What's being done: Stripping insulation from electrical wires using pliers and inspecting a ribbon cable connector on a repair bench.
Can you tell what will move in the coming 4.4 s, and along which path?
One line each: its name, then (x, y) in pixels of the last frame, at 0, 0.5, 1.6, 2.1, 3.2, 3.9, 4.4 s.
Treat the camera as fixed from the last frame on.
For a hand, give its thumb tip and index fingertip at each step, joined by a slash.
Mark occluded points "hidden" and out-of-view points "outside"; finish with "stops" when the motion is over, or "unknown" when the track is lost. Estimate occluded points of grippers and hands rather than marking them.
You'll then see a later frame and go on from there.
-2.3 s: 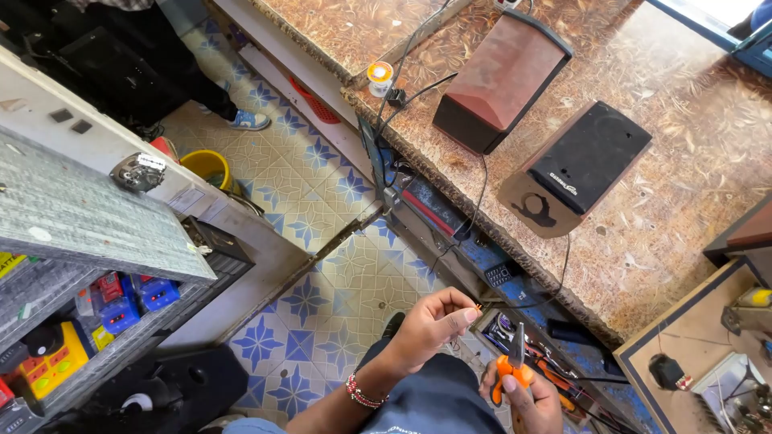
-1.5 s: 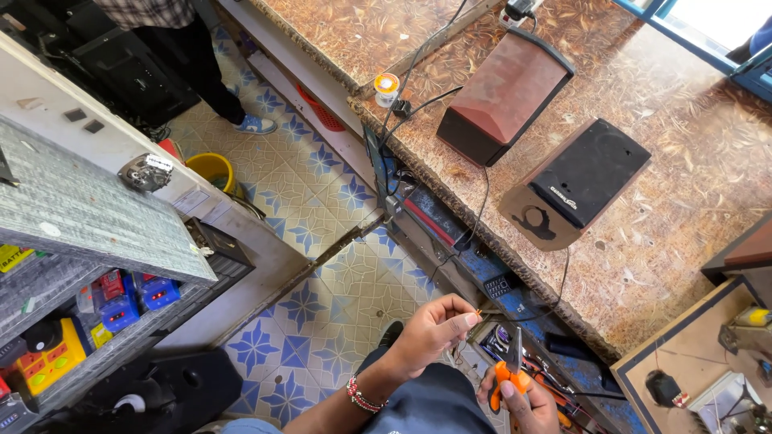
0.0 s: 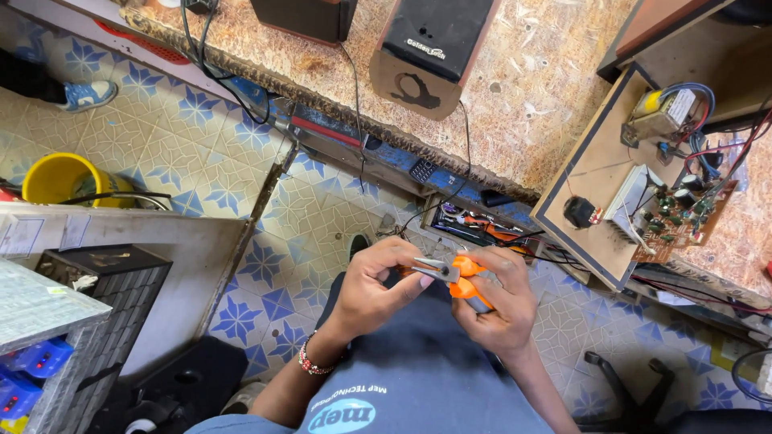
orange-handled long-nose pliers: (458, 277) (465, 285) (471, 285) (472, 283) (474, 278) (473, 289) (464, 278)
thin black speaker wire: (458, 189) (461, 187) (477, 186) (475, 186) (478, 187) (469, 191) (468, 187)
left hand: (432, 277)/(433, 265) (431, 281)/(438, 272) (430, 275)/(444, 289) (432, 273)/(437, 280) (436, 267)/(438, 291) (445, 286)/(440, 306) (445, 267)/(426, 286)
right hand: (456, 281)/(458, 281) (461, 288)/(463, 289) (449, 291)/(448, 290) (446, 290)/(449, 287) (456, 285)/(459, 283) (451, 288)/(457, 284) (440, 285)/(445, 296)

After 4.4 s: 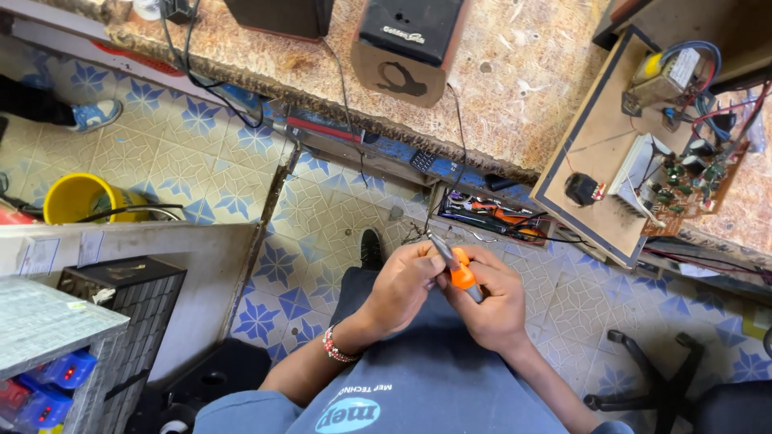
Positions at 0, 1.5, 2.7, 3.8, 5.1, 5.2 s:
orange-handled long-nose pliers: (458, 268) (465, 251) (441, 255) (498, 83) stops
thin black speaker wire: (460, 175) (459, 166) (462, 168) (430, 198) (495, 203) (498, 209)
multicoloured wire bundle with white connector: hidden hidden hidden (312, 256) (572, 336) (571, 336)
left hand: (443, 258)/(425, 278) (439, 238)/(447, 272) (421, 247)/(434, 258) (136, 214)/(162, 252) (655, 416)/(646, 383) (652, 404)/(642, 379)
right hand: (439, 276)/(445, 287) (451, 268)/(451, 279) (432, 271)/(433, 280) (378, 287)/(380, 268) (571, 390)/(560, 395) (572, 392)/(561, 402)

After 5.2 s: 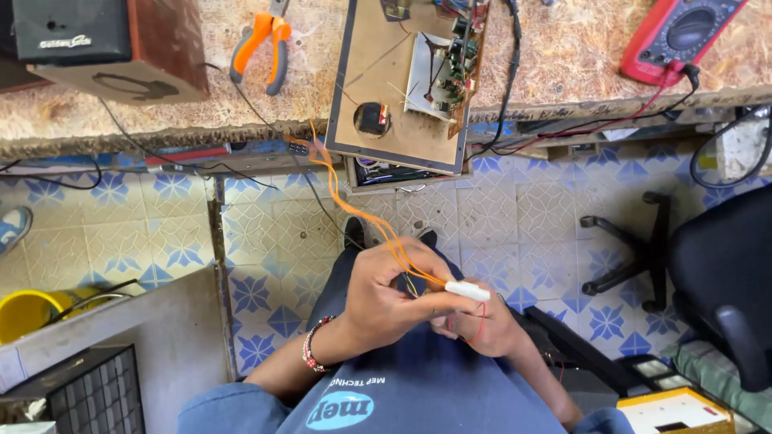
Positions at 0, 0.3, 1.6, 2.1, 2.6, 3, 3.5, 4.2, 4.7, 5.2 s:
thin black speaker wire: (302, 169) (300, 168) (390, 194) (455, 210) (497, 209) (425, 232) (370, 221) (294, 132) (251, 131) (311, 183)
multicoloured wire bundle with white connector: (405, 265) (404, 262) (319, 214) (388, 226) (442, 237) (414, 267) (314, 313) (454, 289) (485, 255) (547, 218)
left hand: (467, 303)/(454, 283) (461, 286)/(434, 272) unknown
right hand: (437, 315)/(437, 327) (427, 329)/(444, 351) (546, 264)/(517, 254) (566, 277)/(575, 258) (620, 276)/(613, 265) (539, 295)/(532, 252) (497, 275)/(495, 233) (451, 249)/(433, 240) (556, 239)/(521, 224) (556, 249)/(529, 206)

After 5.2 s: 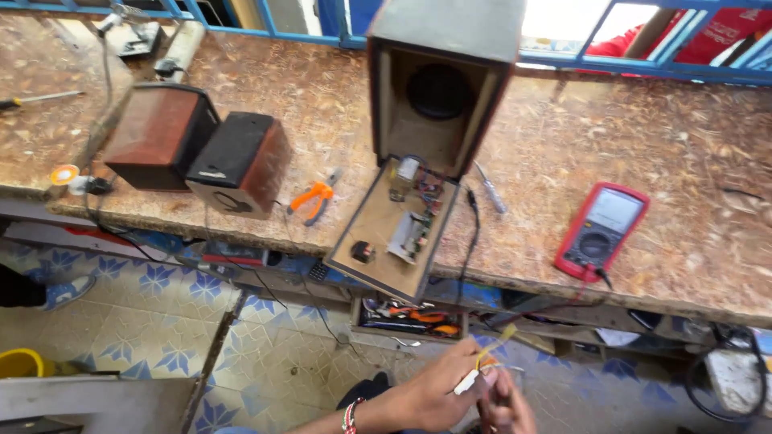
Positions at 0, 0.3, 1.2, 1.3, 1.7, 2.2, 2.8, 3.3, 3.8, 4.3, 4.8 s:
multicoloured wire bundle with white connector: (482, 364) (608, 401) (585, 343) (580, 344) (562, 348) (573, 364) (586, 346) (563, 344) stops
white ribbon cable: hidden hidden hidden hidden hidden hidden (590, 335) (590, 335) (590, 335) (591, 352) (659, 338)
dark box of spare wires: hidden hidden hidden hidden (559, 335) (572, 348) (569, 343) stops
left hand: (495, 373)/(496, 393) (631, 418)/(622, 399) (561, 370)/(541, 354) (541, 381)/(521, 373) (586, 433)/(556, 429) (570, 419)/(545, 421) (576, 399)/(553, 398) (589, 390)/(565, 387) (597, 378)/(589, 350) (591, 378)/(582, 364) (603, 363)/(604, 353)
right hand: (500, 408)/(487, 366) (599, 431)/(586, 392) (562, 349)/(565, 337) (561, 345)/(563, 336) (570, 360)/(565, 359) (584, 385)/(578, 382) (617, 375)/(622, 383) (569, 376)/(562, 353) (580, 376)/(567, 369) (569, 344)/(577, 351) (667, 340)/(660, 344)

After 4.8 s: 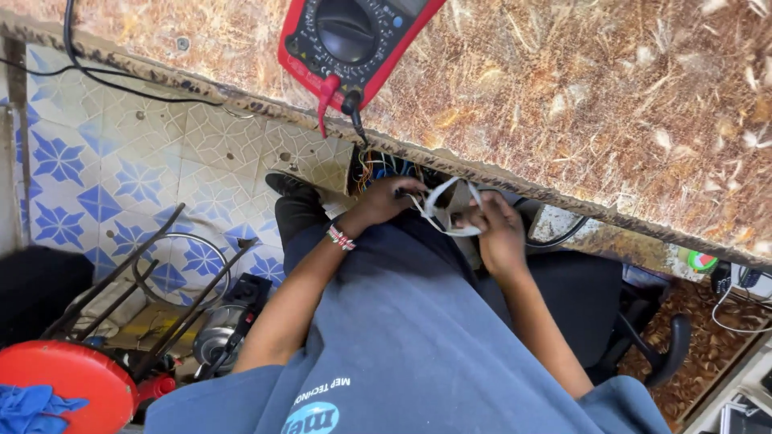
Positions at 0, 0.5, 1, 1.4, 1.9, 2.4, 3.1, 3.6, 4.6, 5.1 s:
white ribbon cable: (446, 210) (435, 257) (382, 295) (344, 324) (317, 363) (154, 367) outside outside outside outside
left hand: (414, 196)/(424, 184) (390, 195)/(420, 199) (384, 274)/(395, 226) (341, 259)/(376, 249) (340, 276)/(353, 251) (253, 243)/(278, 219) (101, 231)/(117, 223) outside outside outside
right hand: (484, 196)/(472, 199) (519, 249)/(490, 244) (510, 240)/(481, 239) (491, 268)/(467, 273) (497, 268)/(472, 277) (438, 291)/(397, 236) (143, 361)/(166, 274) (64, 319)/(80, 294) outside outside

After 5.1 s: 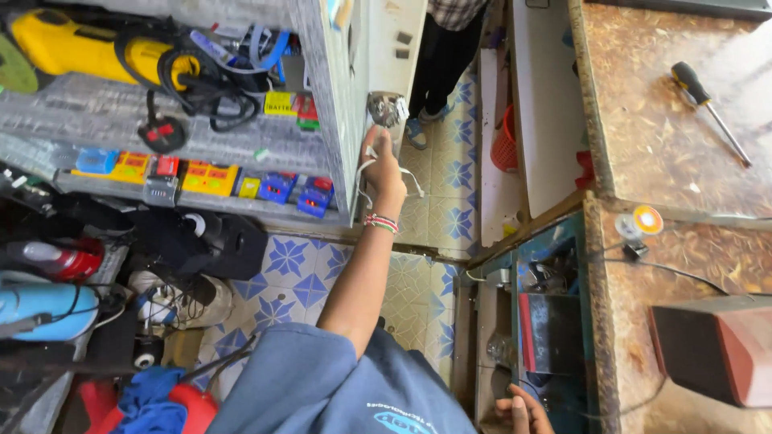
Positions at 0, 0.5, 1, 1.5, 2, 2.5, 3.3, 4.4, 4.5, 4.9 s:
white ribbon cable: (386, 178) (405, 166) (398, 160) (391, 181) (408, 173) (400, 164) (414, 224) outside outside outside
small razor blade: hidden hidden hidden hidden hidden (389, 117) (427, 176) outside outside outside
left hand: (384, 133)/(377, 128) (387, 124)/(400, 127) (399, 126)/(404, 128) (406, 161)/(414, 168) (394, 127)/(404, 130) (387, 123)/(384, 127) (427, 189)/(427, 197) outside outside outside
right hand: (516, 393)/(511, 384) (493, 340)/(490, 335) (497, 347)/(494, 342) (495, 354)/(491, 347) (498, 375)/(495, 370) (495, 385)/(492, 376) (505, 389)/(500, 379) outside outside outside

